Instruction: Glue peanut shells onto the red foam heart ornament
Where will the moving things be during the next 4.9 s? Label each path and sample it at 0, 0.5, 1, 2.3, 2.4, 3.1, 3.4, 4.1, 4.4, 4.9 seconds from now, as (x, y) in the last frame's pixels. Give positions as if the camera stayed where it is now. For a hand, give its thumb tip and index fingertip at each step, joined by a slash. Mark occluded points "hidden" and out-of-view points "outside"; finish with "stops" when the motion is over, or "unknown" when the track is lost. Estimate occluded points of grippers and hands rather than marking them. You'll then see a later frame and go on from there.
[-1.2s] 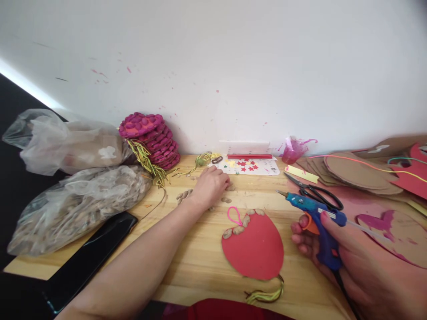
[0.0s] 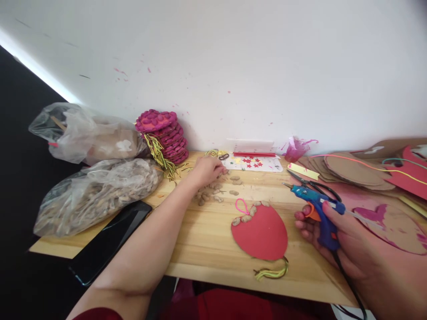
left hand: (222, 169)/(222, 174) (212, 163)/(206, 172) (208, 182)/(201, 181) (201, 176)/(205, 177) (203, 178)/(206, 178) (204, 176)/(205, 177) (203, 170)/(202, 171) (203, 177)/(206, 177) (203, 176)/(204, 177) (201, 174)/(203, 175)

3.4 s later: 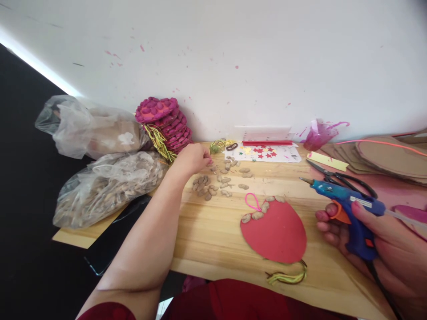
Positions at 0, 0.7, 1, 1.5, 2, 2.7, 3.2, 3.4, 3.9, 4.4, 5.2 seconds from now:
blue hot glue gun: (351, 204) (354, 205) (358, 207) (354, 204) (354, 203) (363, 212) (369, 213) (370, 223) (349, 208) (352, 209) outside
left hand: (209, 162)/(209, 163) (210, 169)/(213, 169) (210, 168)/(211, 169) (208, 166)/(210, 167) (223, 175)/(223, 172) (253, 253)/(264, 211) (220, 197)/(219, 202) (201, 173)/(205, 173) (209, 167)/(212, 169) (211, 168)/(213, 170) (295, 188)/(280, 191)
right hand: (339, 208)/(331, 207) (341, 209)/(332, 208) (343, 206)/(336, 211) (344, 205)/(331, 203) (341, 205)/(329, 201) (348, 208)/(332, 209) (358, 210)/(340, 207) (360, 217)/(338, 208) (339, 202)/(326, 197) (343, 204)/(330, 207) (421, 246)/(358, 246)

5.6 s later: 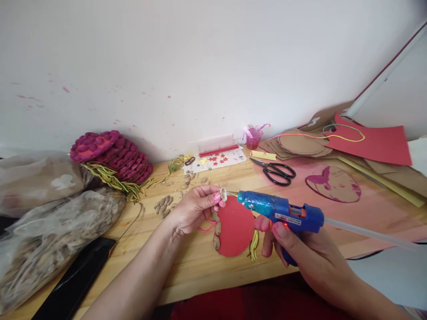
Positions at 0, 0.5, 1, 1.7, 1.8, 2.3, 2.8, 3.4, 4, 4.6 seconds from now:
blue hot glue gun: (282, 213) (280, 216) (280, 215) (279, 213) (280, 212) (278, 211) (277, 214) (277, 223) stops
right hand: (273, 223)/(272, 251) (267, 225)/(268, 247) (268, 226)/(266, 247) (267, 226)/(266, 244) (269, 226)/(268, 245) (267, 223)/(267, 246) (267, 226)/(266, 245) (267, 236)/(264, 250) (266, 235)/(266, 250) (265, 231)/(267, 248)

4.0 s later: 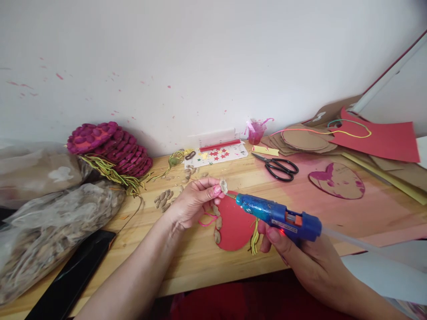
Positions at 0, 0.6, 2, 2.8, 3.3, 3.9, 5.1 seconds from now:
blue hot glue gun: (280, 218) (279, 216) (283, 189) (271, 185) stops
right hand: (268, 230)/(268, 245) (268, 227)/(269, 243) (277, 183)/(272, 196) (269, 185)/(258, 190) (266, 185)/(257, 190) stops

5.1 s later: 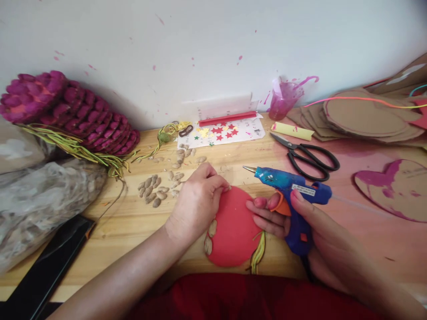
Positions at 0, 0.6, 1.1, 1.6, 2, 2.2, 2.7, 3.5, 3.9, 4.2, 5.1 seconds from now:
blue hot glue gun: (294, 192) (299, 198) (303, 203) (293, 204) (293, 203) (296, 202) (296, 207) (292, 202) (295, 198) (292, 203) (292, 202)
left hand: (220, 183)/(230, 189) (199, 197)/(225, 183) (214, 208)/(234, 191) (218, 210)/(230, 192) (216, 212)/(229, 191) (215, 210)/(229, 190) (175, 180)/(181, 170) (151, 158)/(157, 155) (154, 159)/(159, 159) (150, 158)/(156, 159) (150, 160)/(156, 161)
right hand: (287, 191)/(271, 197) (287, 191)/(280, 200) (286, 199)/(280, 207) (279, 194)/(279, 210) (278, 197)/(278, 204) (276, 200)/(270, 195) (275, 208)/(277, 204) (271, 208)/(270, 189) (274, 201)/(271, 186) (277, 205)/(276, 201) (281, 196)/(274, 204)

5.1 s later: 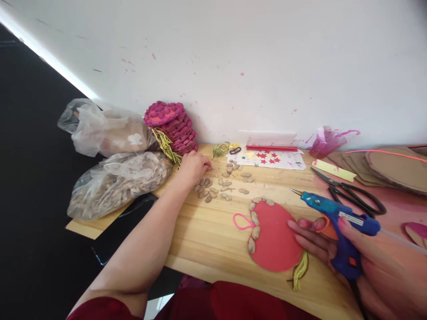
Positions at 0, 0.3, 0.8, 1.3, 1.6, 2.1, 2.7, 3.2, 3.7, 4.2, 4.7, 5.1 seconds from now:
blue hot glue gun: (341, 220) (345, 221) (349, 224) (347, 224) (345, 221) (345, 222) (344, 222) (341, 223) (342, 221) stops
left hand: (208, 166)/(210, 168) (209, 166)/(210, 167) (208, 167)/(211, 170) (223, 169)/(218, 169) (219, 166)/(217, 168) (208, 166)/(212, 168) (207, 159)/(210, 162) (198, 183)/(201, 182) (199, 180)/(205, 178) (200, 189)/(206, 185) (203, 185)/(212, 188) (230, 193)/(237, 195)
right hand: (331, 213)/(322, 221) (328, 222)/(326, 228) (328, 221)/(327, 227) (330, 219)/(323, 222) (330, 217)/(323, 221) (327, 220)/(323, 220) (332, 215)/(321, 219) (323, 220)/(319, 207) (326, 221)/(321, 205) (326, 221)/(320, 203) unknown

